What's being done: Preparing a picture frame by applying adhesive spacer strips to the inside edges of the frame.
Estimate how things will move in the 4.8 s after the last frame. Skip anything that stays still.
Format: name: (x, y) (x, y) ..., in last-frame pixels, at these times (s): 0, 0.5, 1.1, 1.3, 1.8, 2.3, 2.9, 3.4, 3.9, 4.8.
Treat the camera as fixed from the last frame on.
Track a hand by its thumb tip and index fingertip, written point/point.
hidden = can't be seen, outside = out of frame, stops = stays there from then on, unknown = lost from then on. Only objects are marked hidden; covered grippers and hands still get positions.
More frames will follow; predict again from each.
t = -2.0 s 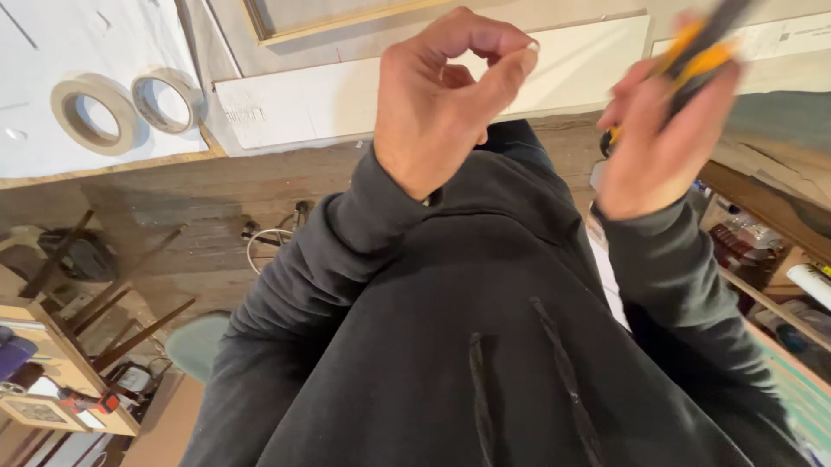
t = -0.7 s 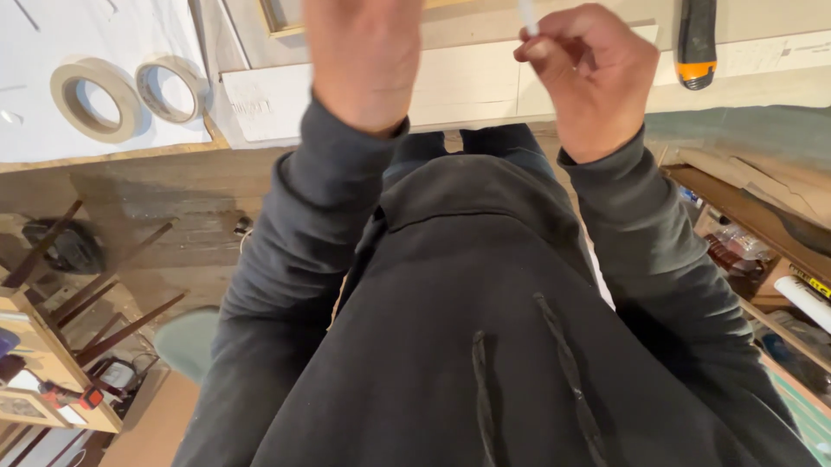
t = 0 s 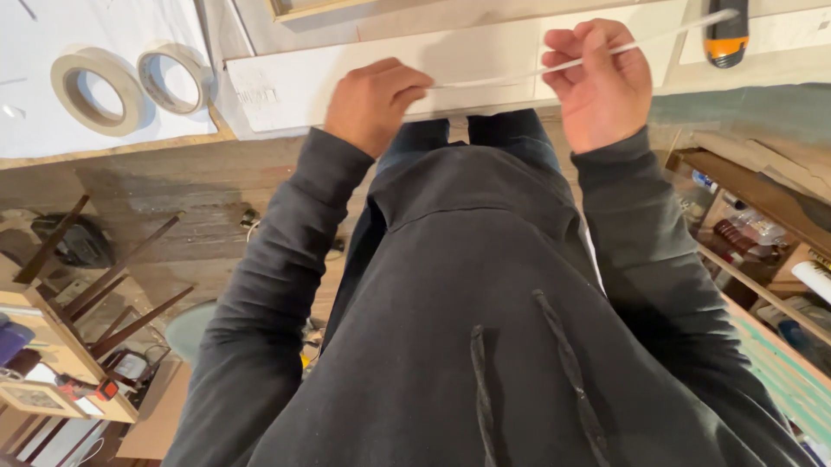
thin white spacer strip: (571, 62) (487, 59) (426, 67) (411, 66) (423, 65) (426, 65) (425, 64) (423, 65) (424, 58) (427, 41)
left hand: (421, 92)/(430, 89) (379, 91)/(378, 80) (245, 86)/(241, 74) (223, 113)/(220, 103) (277, 125)/(274, 110) (281, 118)/(272, 107) (277, 113)/(270, 111) (263, 128)/(261, 106) (274, 114)/(270, 114) (287, 131)/(287, 112)
right hand: (598, 37)/(585, 37) (584, 37)/(593, 35) (576, 46)/(588, 39) (573, 47)/(583, 41) (569, 49)/(581, 47) (569, 51)/(580, 48) (570, 51)/(583, 43) (574, 51)/(586, 40) (575, 43)/(592, 34) (630, 36)/(639, 57)

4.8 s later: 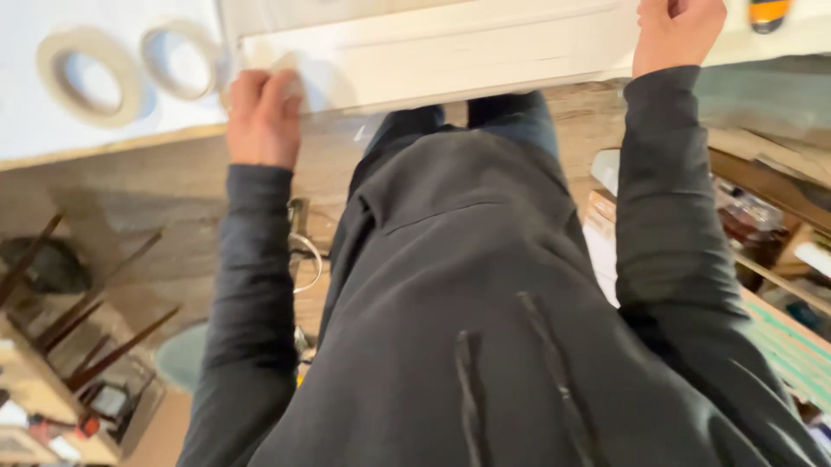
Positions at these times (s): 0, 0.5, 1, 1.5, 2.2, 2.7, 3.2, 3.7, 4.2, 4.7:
black and orange utility knife: (769, 12) outside outside outside outside outside outside outside outside outside
left hand: (290, 98)/(290, 74) (429, 67)/(437, 50) (559, 48)/(604, 9) (644, 11)/outside (648, 2)/outside (650, 9)/outside (650, 10)/outside (654, 4)/outside (655, 3)/outside (649, 7)/outside

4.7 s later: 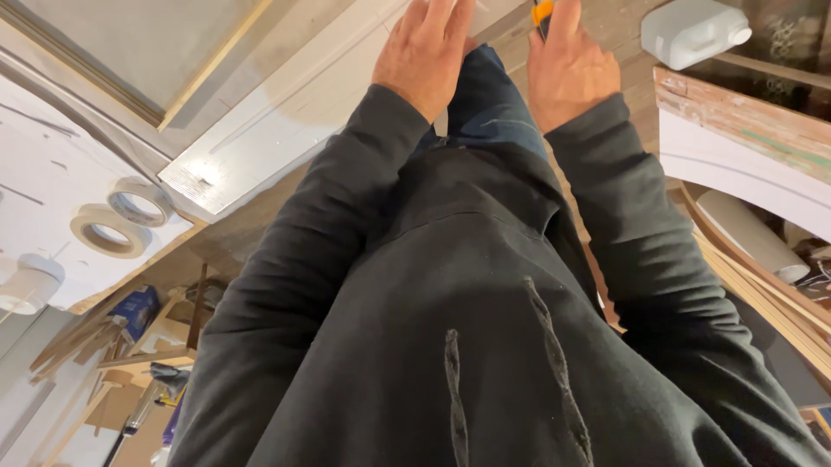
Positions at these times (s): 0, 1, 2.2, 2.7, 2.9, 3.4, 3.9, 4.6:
black and orange utility knife: (543, 17) (550, 14) (553, 13) (550, 72) (520, 78) (517, 81) (522, 80) (523, 63)
left hand: (470, 46)/outside (469, 47)/outside (468, 46)/outside (472, 42)/outside (475, 35)/outside (478, 23)/outside (489, 27)/outside (470, 48)/(500, 1)
right hand: (532, 43)/outside (543, 38)/outside (547, 36)/(574, 13) (551, 47)/(540, 62) (533, 52)/(510, 71) (531, 55)/(506, 73) (535, 56)/(512, 70) (508, 74)/(532, 51)

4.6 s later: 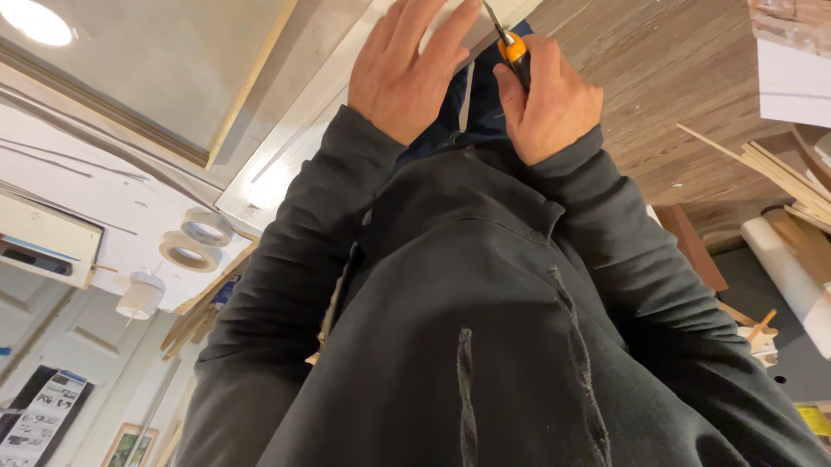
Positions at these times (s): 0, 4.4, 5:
black and orange utility knife: (517, 58) (513, 60) (556, 78)
left hand: (455, 51)/(472, 1) (465, 25)/(476, 7) (463, 150)/(477, 102)
right hand: (502, 72)/(525, 45) (510, 41)/(506, 62) (553, 53)/(546, 63)

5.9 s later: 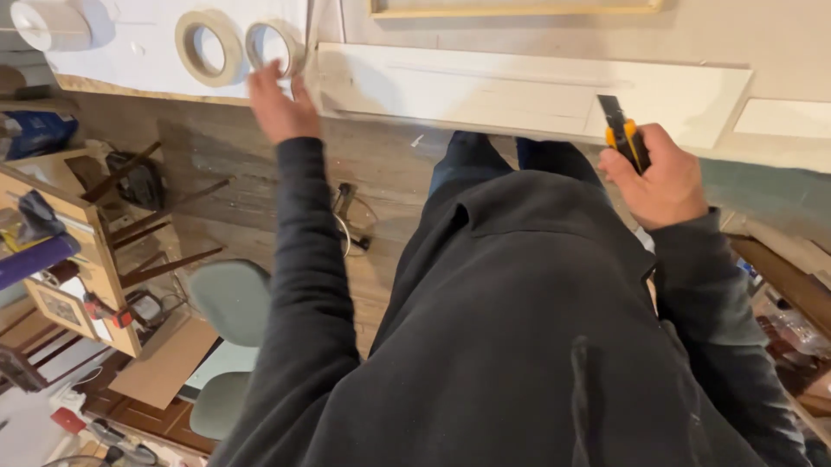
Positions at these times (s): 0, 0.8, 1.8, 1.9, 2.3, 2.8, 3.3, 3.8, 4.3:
black and orange utility knife: (628, 145) (577, 152) (687, 141) (695, 140) (704, 143) (684, 141) (729, 135) (690, 159) (687, 155)
thin roll of tape: (274, 49) (506, 121) (568, 144) (575, 145) (572, 155) (568, 150) (575, 129) (581, 120) (592, 113)
left hand: (298, 80)/(282, 61) (465, 167)/(469, 145) (582, 162)/(605, 147) (591, 164)/(618, 143) (592, 170)/(630, 141) (597, 150)/(619, 122) (603, 131)/(647, 110) (624, 116)/(669, 90) (638, 114)/(692, 85)
right hand: (607, 153)/(625, 144) (537, 139)/(545, 135) (637, 139)/(660, 134) (649, 139)/(670, 137) (663, 132)/(686, 137) (642, 134)/(658, 128) (710, 116)/(724, 106) (671, 168)/(703, 144) (671, 163)/(707, 138)

